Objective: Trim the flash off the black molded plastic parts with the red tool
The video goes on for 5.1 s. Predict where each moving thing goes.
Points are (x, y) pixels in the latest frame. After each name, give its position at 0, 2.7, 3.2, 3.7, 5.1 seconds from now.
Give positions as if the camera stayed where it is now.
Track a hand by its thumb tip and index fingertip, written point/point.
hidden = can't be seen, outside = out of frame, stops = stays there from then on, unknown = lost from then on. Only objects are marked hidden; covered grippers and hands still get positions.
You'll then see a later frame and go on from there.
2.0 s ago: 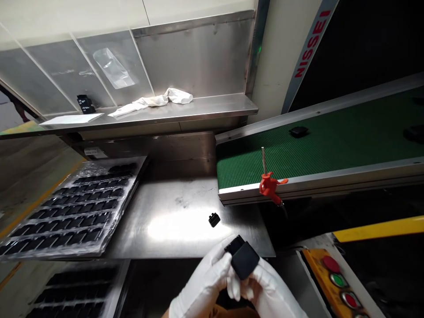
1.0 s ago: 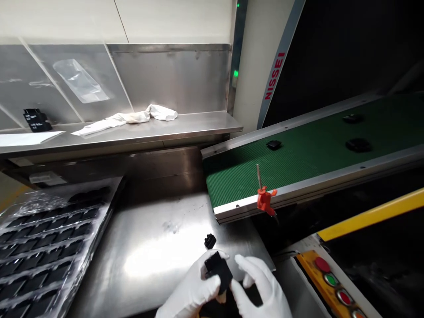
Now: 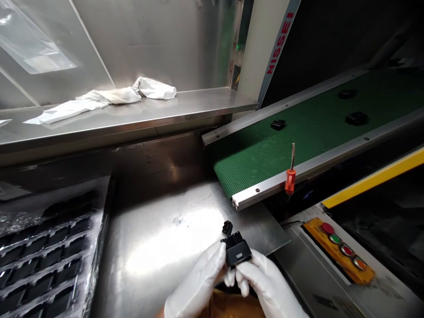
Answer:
black molded plastic part: (237, 250) (217, 317) outside (227, 313) (214, 315)
red tool with metal nozzle: (290, 180) (286, 312) (277, 303) (270, 302) (263, 302)
left hand: (226, 242)/(240, 270) (227, 303)/(224, 309) (228, 298)/(228, 304) (223, 291)/(224, 293) (206, 296)/(210, 298)
right hand: (232, 261)/(235, 279) outside/(295, 315) (285, 299)/(286, 299) (280, 299)/(280, 300) (274, 303)/(273, 299)

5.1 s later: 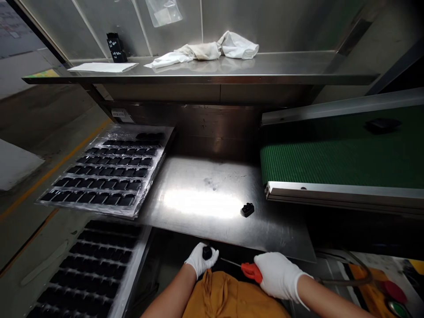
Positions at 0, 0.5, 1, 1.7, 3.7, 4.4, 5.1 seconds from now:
black molded plastic part: (207, 253) (217, 255) (216, 256) (211, 253) (213, 227) (211, 222) (206, 222)
red tool with metal nozzle: (251, 271) (255, 268) (257, 272) (261, 281) (260, 266) (263, 254) (263, 251)
left hand: (207, 239)/(209, 242) (216, 269)/(220, 256) (215, 265)/(221, 256) (223, 257)/(218, 251) (215, 215)/(217, 214) (221, 230)/(216, 215) (216, 226)/(214, 218)
right hand: (261, 277)/(261, 276) (267, 275)/(266, 273) (270, 279)/(267, 277) (274, 288)/(269, 286) (266, 272)/(257, 265) (271, 258)/(269, 263) (273, 258)/(267, 260)

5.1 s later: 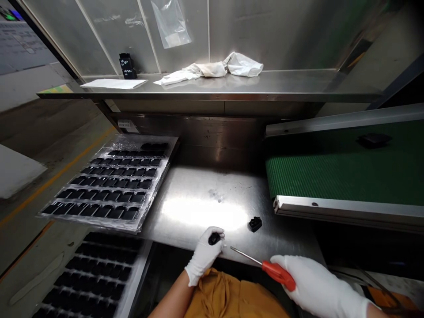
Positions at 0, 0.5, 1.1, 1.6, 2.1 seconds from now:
black molded plastic part: (214, 238) (213, 244) (219, 240) (219, 237) (230, 243)
red tool with metal nozzle: (278, 274) (274, 273) (319, 239) (361, 206) (354, 206)
left hand: (226, 244)/(223, 234) (216, 229)/(212, 226) (212, 219)/(220, 222) (212, 221)/(224, 219) (222, 217)/(233, 217)

